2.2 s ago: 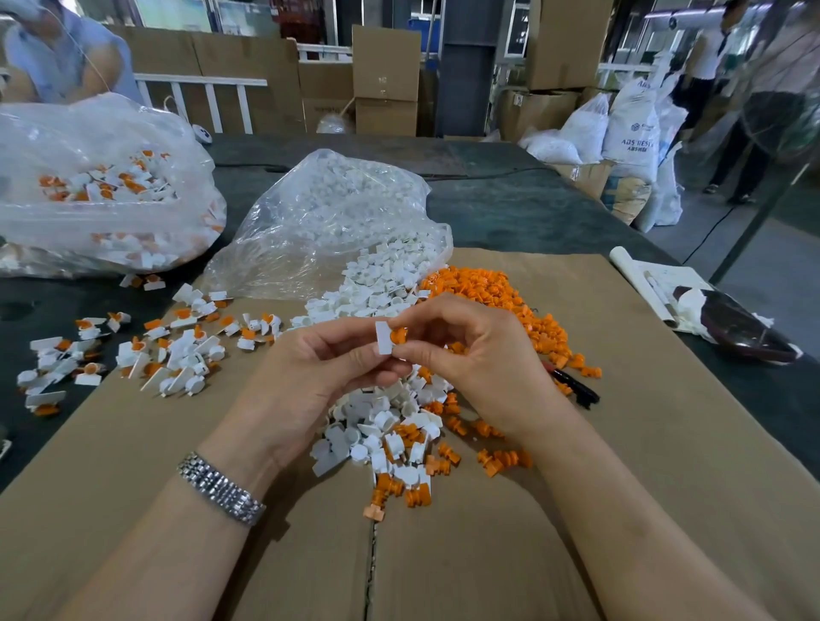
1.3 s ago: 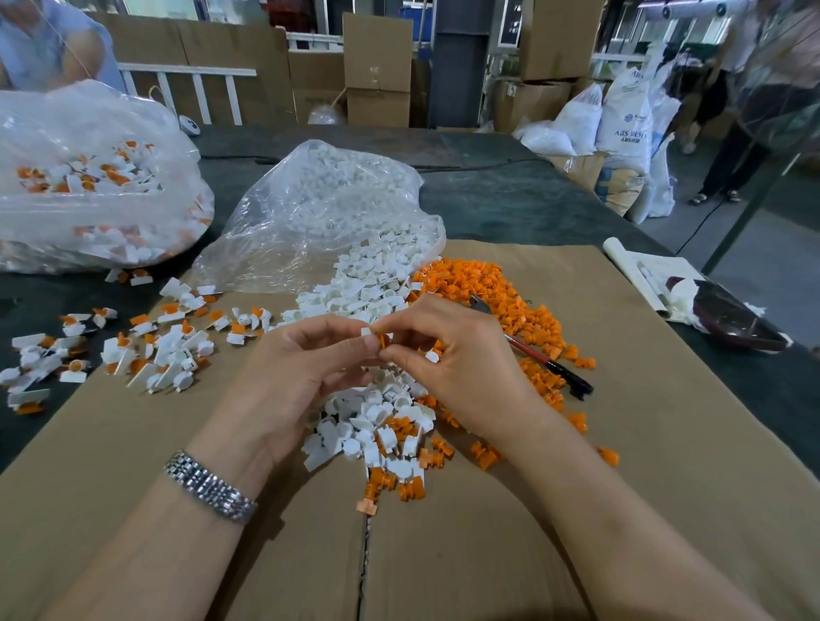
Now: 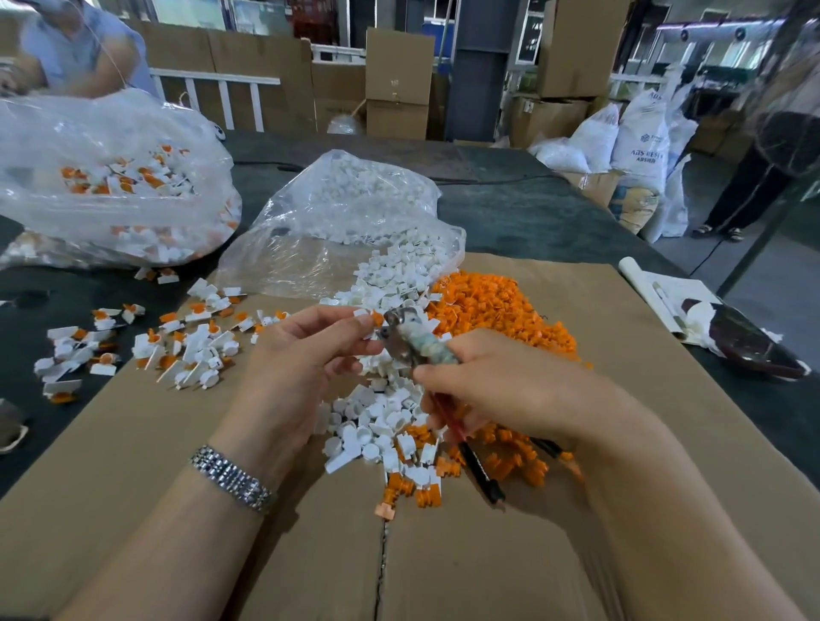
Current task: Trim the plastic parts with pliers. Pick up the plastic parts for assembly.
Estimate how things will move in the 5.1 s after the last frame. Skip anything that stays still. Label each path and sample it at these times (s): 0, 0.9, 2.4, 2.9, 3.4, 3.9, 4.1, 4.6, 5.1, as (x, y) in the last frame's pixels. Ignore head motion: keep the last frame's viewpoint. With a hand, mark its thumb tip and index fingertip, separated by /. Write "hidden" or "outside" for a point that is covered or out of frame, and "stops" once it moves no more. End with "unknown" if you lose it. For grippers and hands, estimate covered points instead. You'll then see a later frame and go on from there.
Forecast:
pliers with red and black handles: (442, 391) (424, 403) (590, 391) stops
small white plastic part: hidden hidden (384, 383) (367, 340) (402, 360) (405, 353) (403, 353) (406, 341) (402, 332)
small orange plastic part: hidden hidden hidden (468, 342) (415, 349) (416, 344) (413, 345) (417, 339) (417, 332)
left hand: (372, 321)/(373, 318) (362, 318)/(368, 320) (395, 384)/(388, 377) (371, 335)/(371, 344) (419, 372)/(412, 344) (422, 359)/(401, 307) (421, 361)/(403, 351) (407, 354)/(403, 342) (403, 346)/(412, 324)
right hand: (416, 368)/(427, 396) (386, 358)/(412, 407) (456, 362)/(455, 356) (474, 337)/(463, 335) (424, 345)/(422, 345) (427, 343)/(422, 344) (423, 344)/(419, 342) (423, 339)/(425, 342) (421, 342)/(416, 314)

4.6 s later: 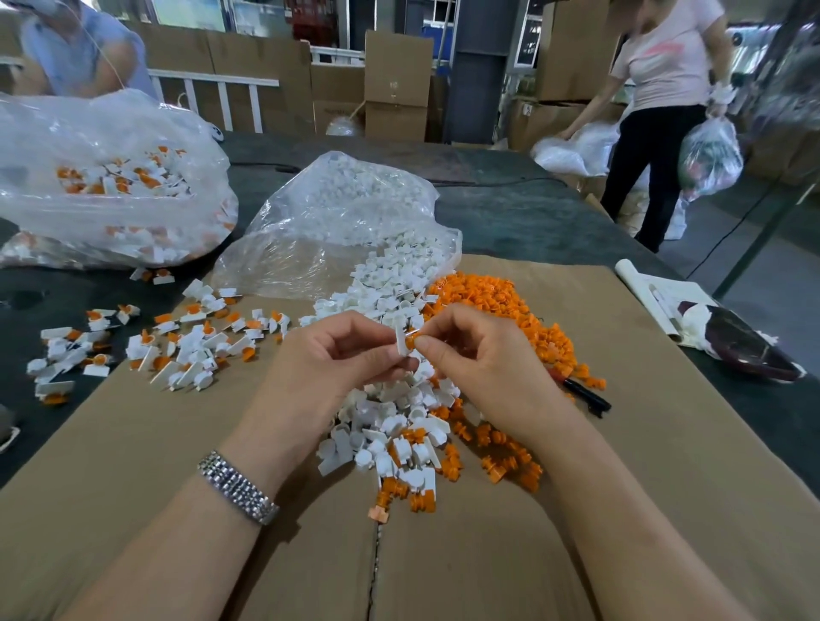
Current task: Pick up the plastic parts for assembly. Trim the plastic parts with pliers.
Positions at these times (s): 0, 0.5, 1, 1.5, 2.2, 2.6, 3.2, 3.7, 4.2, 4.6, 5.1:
pliers with red and black handles: (579, 392) (579, 392) (579, 392) (579, 392) (579, 392) (506, 360) (438, 386) (408, 380) (432, 375) (505, 341) (577, 379)
small white plastic part: (400, 342) (396, 333) (395, 335) (394, 333) (390, 338) (382, 332) (360, 311) (368, 318) (363, 309) hidden hidden
small orange plastic part: (411, 341) (411, 333) (409, 334) (407, 339) (402, 342) (394, 335) (371, 314) (377, 318) (373, 309) hidden hidden
left hand: (401, 355)/(397, 343) (396, 347)/(406, 325) (394, 339)/(406, 328) (399, 343)/(397, 338) (396, 348)/(393, 340) (388, 339)/(385, 328) (367, 315)/(362, 311) (371, 325)/(371, 325) (352, 312)/(363, 319) (298, 318)/(301, 304) (368, 371)/(382, 353)
right hand: (417, 340)/(419, 344) (414, 343)/(409, 316) (412, 345)/(411, 321) (405, 349)/(409, 329) (407, 358)/(406, 327) (485, 368)/(521, 370) (407, 365)/(433, 399) (377, 361)/(414, 401) (417, 320)/(434, 383) (478, 348)/(512, 343) (446, 363)/(444, 352)

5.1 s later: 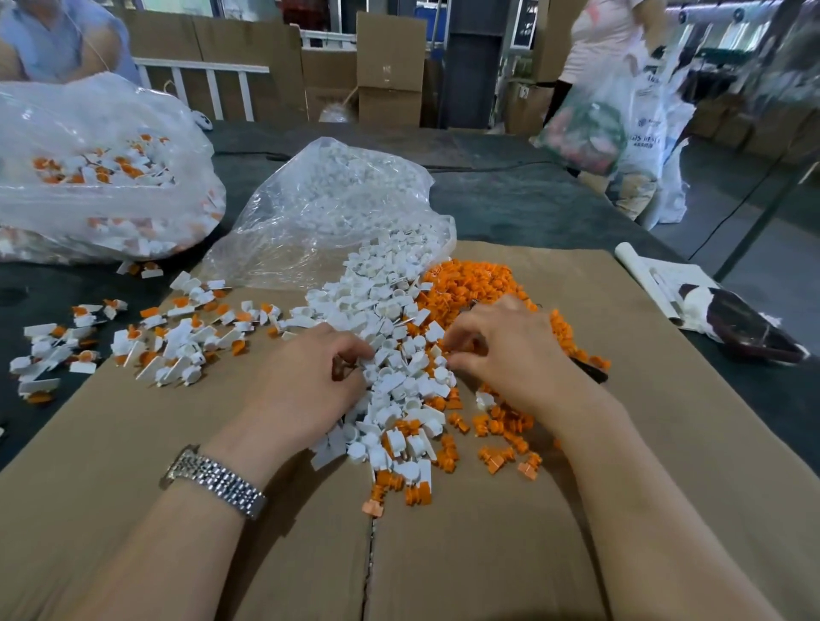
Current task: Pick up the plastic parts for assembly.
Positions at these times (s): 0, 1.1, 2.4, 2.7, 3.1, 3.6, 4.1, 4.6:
pliers with red and black handles: (583, 369) (583, 369) (583, 369) (583, 369) (583, 369) (583, 369) (583, 369) (506, 344)
small white plastic part: (363, 364) (383, 356) (386, 336) (385, 334) (382, 331) (380, 321) (377, 328) (367, 317)
small orange plastic part: hidden (394, 347) (396, 328) (396, 325) (398, 328) (395, 325) (392, 333) (379, 319)
left hand: (362, 362)/(376, 343) (392, 368)/(397, 330) (384, 335)/(397, 313) (384, 333)/(393, 310) (379, 339)/(395, 320) (383, 331)/(388, 307) (383, 341)/(381, 341) (372, 326)/(368, 322)
right hand: (442, 352)/(440, 341) (403, 342)/(398, 342) (403, 331)/(406, 327) (394, 328)/(402, 326) (402, 341)/(394, 313) (397, 339)/(392, 310) (393, 345)/(388, 318) (483, 355)/(521, 352)

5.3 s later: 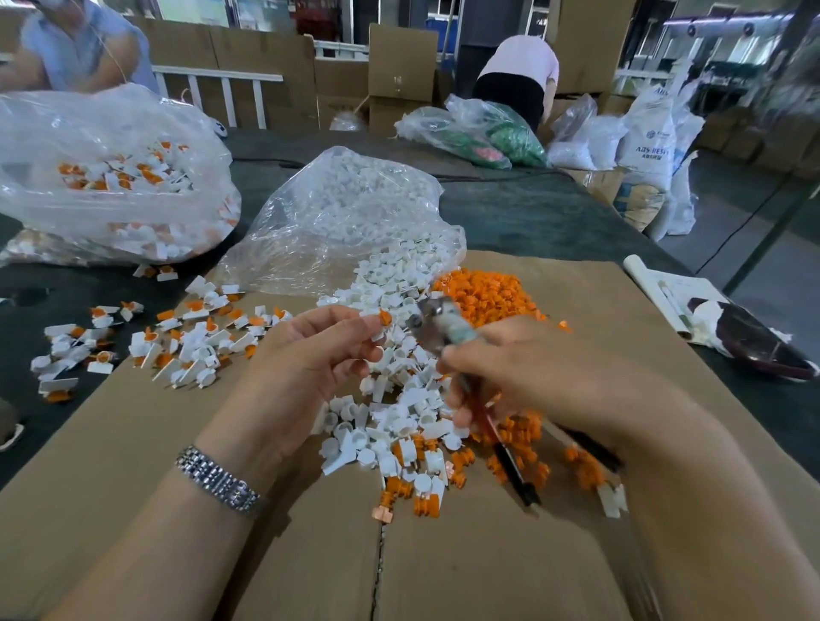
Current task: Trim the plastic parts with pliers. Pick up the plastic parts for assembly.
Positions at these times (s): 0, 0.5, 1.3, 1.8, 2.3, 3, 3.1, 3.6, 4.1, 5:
pliers with red and black handles: (474, 384) (433, 404) (461, 393) (509, 328) (581, 365) stops
small white plastic part: (373, 318) (378, 327) (354, 313) hidden hidden hidden hidden hidden hidden hidden
small orange plastic part: (384, 318) (388, 329) (364, 313) hidden hidden hidden hidden hidden hidden hidden
small white plastic part: hidden hidden hidden hidden (364, 354) (391, 341) (396, 345) (407, 351) (399, 341) (398, 339)
small orange plastic part: hidden hidden hidden hidden hidden hidden (441, 328) (415, 347) (414, 335) (411, 343)
left hand: (385, 324)/(382, 324) (382, 334)/(381, 340) (354, 312)/(358, 320) (371, 380)/(378, 363) (366, 355)/(367, 336) (385, 361)/(397, 334) (391, 362)/(404, 337) (411, 360)/(410, 342) (404, 347)/(407, 325) (398, 353)/(399, 346)
right hand: (445, 351)/(447, 381) (392, 352)/(429, 410) (431, 317)/(447, 389) (480, 330)/(514, 332) (483, 380)/(491, 375) (464, 342)/(456, 340) (449, 329)/(443, 324) (422, 341)/(420, 335) (418, 347)/(409, 320) (408, 355)/(410, 329)

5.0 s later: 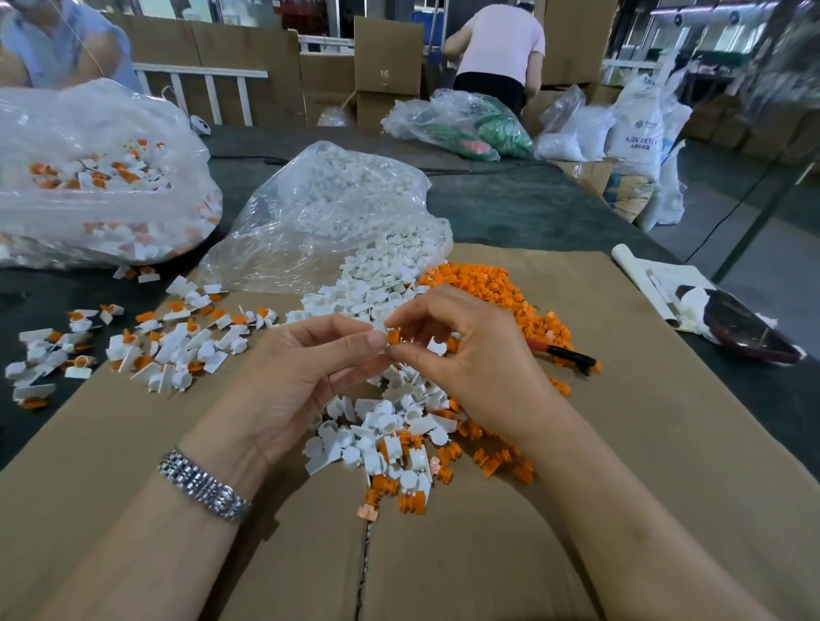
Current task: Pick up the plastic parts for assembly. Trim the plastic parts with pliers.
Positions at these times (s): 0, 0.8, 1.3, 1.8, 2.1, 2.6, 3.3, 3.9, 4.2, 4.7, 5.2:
pliers with red and black handles: (553, 351) (487, 333) (517, 293) (401, 379) (387, 380) (390, 367) (492, 336) (575, 370) stops
small white plastic part: (381, 333) (370, 333) (352, 312) (349, 308) (350, 313) (352, 312) hidden hidden hidden hidden hidden
small orange plastic part: (393, 337) (380, 334) (363, 313) (357, 309) (359, 314) (361, 311) hidden hidden hidden hidden hidden
small white plastic part: hidden hidden hidden hidden hidden hidden hidden hidden (367, 351) (377, 342) (389, 349)
small orange plastic part: hidden hidden hidden hidden hidden hidden hidden hidden hidden (442, 374) (396, 340)
left hand: (380, 347)/(382, 340) (371, 343)/(370, 333) (355, 317)/(357, 314) (350, 311)/(352, 314) (350, 315)/(351, 318) (352, 317)/(355, 322) (305, 314)/(307, 302) (393, 362)/(382, 353) (376, 348)/(368, 341) (368, 349)/(373, 328) (392, 354)/(383, 342)
right hand: (391, 349)/(393, 322) (463, 331)/(497, 311) (495, 293)/(499, 316) (376, 358)/(403, 395) (356, 350)/(402, 402) (364, 350)/(409, 399) (456, 351)/(499, 336) (447, 405)/(436, 387) (461, 383)/(451, 371) (439, 377)/(445, 367) (407, 341)/(403, 332)

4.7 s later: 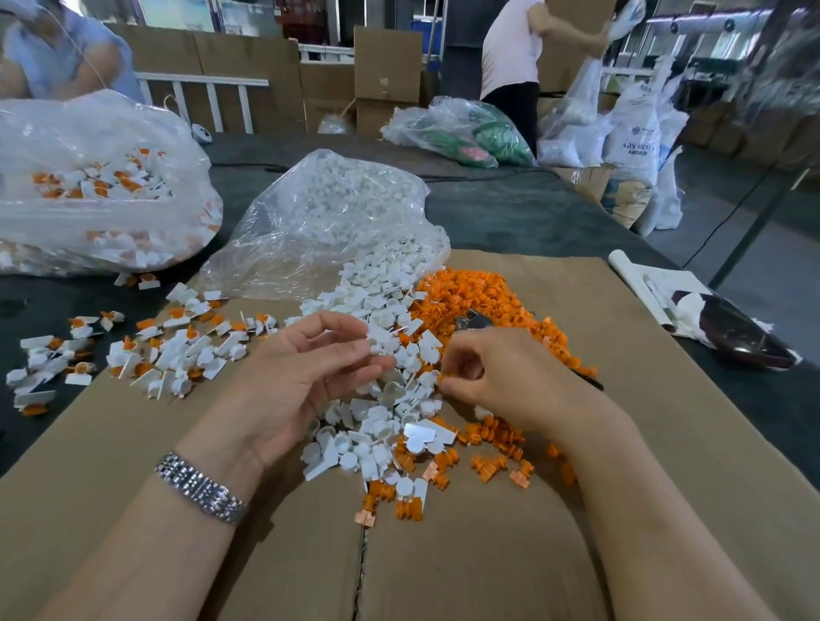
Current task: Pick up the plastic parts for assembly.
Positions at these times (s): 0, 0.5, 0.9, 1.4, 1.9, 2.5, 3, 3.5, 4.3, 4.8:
small white plastic part: (374, 347) (386, 354) (388, 349) (378, 337) (379, 336) (381, 338) (371, 331) (372, 335) (373, 327) (369, 340)
small orange plastic part: (439, 379) (393, 345) (397, 343) (392, 336) (393, 334) (396, 337) (386, 329) (387, 333) (385, 329) (380, 345)
left hand: (366, 355)/(371, 334) (388, 359)/(380, 347) (375, 359)/(382, 345) (382, 350)/(381, 331) (381, 345)/(382, 326) (382, 347)/(385, 328) (367, 344)/(375, 321) (375, 343)/(379, 323) (367, 329)/(377, 323) (374, 349)/(374, 346)
right hand: (436, 382)/(442, 372) (404, 346)/(400, 337) (406, 344)/(399, 338) (397, 364)/(384, 328) (398, 344)/(403, 312) (407, 323)/(408, 346) (383, 353)/(387, 313) (390, 341)/(387, 318) (384, 339)/(394, 318) (377, 358)/(385, 334)

